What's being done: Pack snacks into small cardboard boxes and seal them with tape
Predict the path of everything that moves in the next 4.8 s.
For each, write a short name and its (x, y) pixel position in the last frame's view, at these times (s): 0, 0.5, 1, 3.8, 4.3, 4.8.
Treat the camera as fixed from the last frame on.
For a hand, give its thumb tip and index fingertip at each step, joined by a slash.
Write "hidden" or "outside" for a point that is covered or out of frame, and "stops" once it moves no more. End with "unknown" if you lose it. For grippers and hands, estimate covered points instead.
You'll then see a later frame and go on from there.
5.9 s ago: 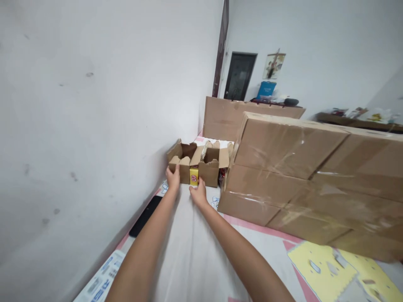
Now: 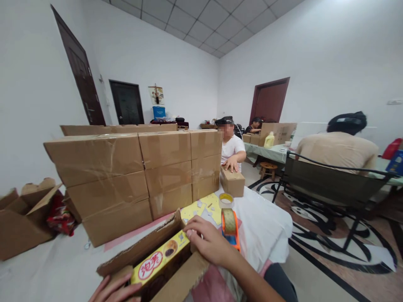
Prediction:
small cardboard box: (161, 268) (154, 260) (155, 278) (158, 268) stops
orange and blue tape dispenser: (230, 228) (230, 228) (230, 228) (233, 228) (225, 248) (256, 244)
strip of clear tape: hidden hidden hidden (229, 267) (217, 288) outside
right hand: (187, 235)/(181, 238) (186, 249)/(184, 213) (188, 235)/(181, 233) (246, 209)/(237, 215) (232, 222)/(226, 228) (267, 223)/(254, 226)

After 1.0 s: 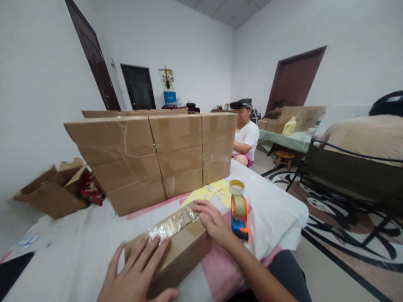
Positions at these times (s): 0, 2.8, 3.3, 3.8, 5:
orange and blue tape dispenser: (239, 216) (242, 212) (232, 230) (265, 229) (231, 213)
strip of clear tape: hidden (238, 247) (225, 263) (210, 284) (163, 299)
left hand: (165, 287)/(167, 245) (242, 243)/(243, 254) unknown
right hand: (199, 215)/(191, 213) (259, 196)/(248, 201) (244, 207)/(237, 213) (282, 212)/(266, 213) (168, 289)/(170, 286)

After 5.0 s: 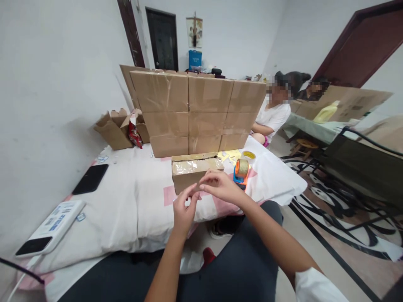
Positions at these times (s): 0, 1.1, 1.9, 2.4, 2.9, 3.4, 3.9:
small cardboard box: (196, 172) (193, 172) (204, 179) (286, 162) (259, 134) hidden hidden
strip of clear tape: (196, 190) (194, 162) (209, 170) (295, 154) hidden hidden hidden
left hand: (197, 192)/(196, 184) (202, 184)/(203, 171) (193, 188)/(195, 179) unknown
right hand: (200, 184)/(201, 185) (198, 155)/(207, 151) (217, 207)/(224, 175) (289, 173)/(310, 165) (254, 137)/(267, 125) (136, 151)/(133, 146) (133, 139)/(134, 136)

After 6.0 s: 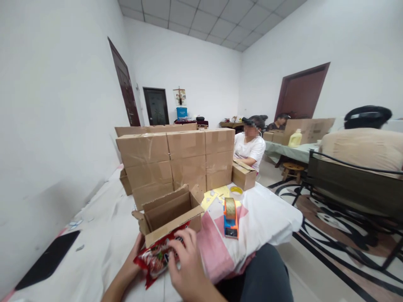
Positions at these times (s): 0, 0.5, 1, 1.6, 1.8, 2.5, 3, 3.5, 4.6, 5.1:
small cardboard box: (170, 218) (168, 219) (169, 223) (170, 228) (172, 227) (176, 229) (176, 223) (178, 217) (181, 220) (182, 223)
red snack bag: (161, 255) (160, 265) (165, 223) (166, 211) (161, 217) (175, 213) (175, 213) (175, 213) (175, 213) hidden
right hand: (172, 256)/(165, 246) (162, 268)/(159, 250) (179, 231)/(174, 216) (171, 211)/(167, 210) (167, 220)/(163, 215) (202, 205)/(198, 199) (196, 212)/(194, 206) (197, 212)/(195, 204) (201, 203)/(197, 191) (212, 199)/(211, 195)

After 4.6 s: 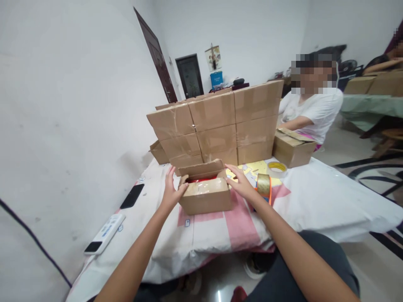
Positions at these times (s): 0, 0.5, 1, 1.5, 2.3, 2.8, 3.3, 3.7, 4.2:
orange and blue tape dispenser: (263, 189) (263, 189) (261, 199) (255, 199) (276, 186) (264, 195) (267, 184) (262, 192) (255, 190)
strip of clear tape: hidden hidden hidden hidden (268, 225) (255, 218) (215, 223) (206, 228) (219, 218)
left hand: (186, 182)/(176, 167) (196, 201)/(195, 186) (198, 192)/(195, 176) (248, 194)/(239, 169) (271, 215)/(266, 225) (259, 221)/(259, 223) (225, 228)/(227, 232) (207, 224)/(208, 215) (216, 227)/(213, 213)
right hand: (226, 178)/(223, 165) (239, 175)/(239, 170) (253, 188)/(257, 186) (257, 183)/(245, 175) (292, 168)/(279, 171) (276, 172)/(269, 178) (279, 169)/(277, 176) (262, 172)/(260, 181) (224, 211)/(224, 210)

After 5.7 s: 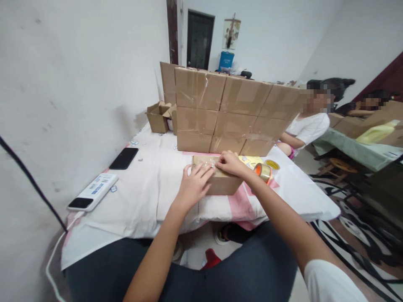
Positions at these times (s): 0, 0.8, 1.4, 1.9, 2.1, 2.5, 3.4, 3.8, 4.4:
small cardboard box: (217, 175) (217, 175) (215, 175) (203, 174) (202, 170) (202, 169) (201, 171) (203, 174) (203, 175)
strip of clear tape: (213, 164) (219, 164) (212, 163) (203, 163) stops
left hand: (209, 184)/(215, 171) (216, 185)/(222, 176) (214, 186)/(219, 174) (201, 182)/(204, 170) (202, 181)/(208, 167) (202, 179)/(209, 165) (201, 179)/(206, 167) (199, 182)/(200, 169) (199, 182)/(199, 171)
right hand: (216, 163)/(221, 167) (233, 147)/(236, 156) (220, 161)/(227, 161) (259, 154)/(259, 157) (239, 158)/(240, 158) (236, 163)/(238, 162) (232, 163)/(231, 165) (226, 185)/(225, 186) (222, 184)/(225, 187)

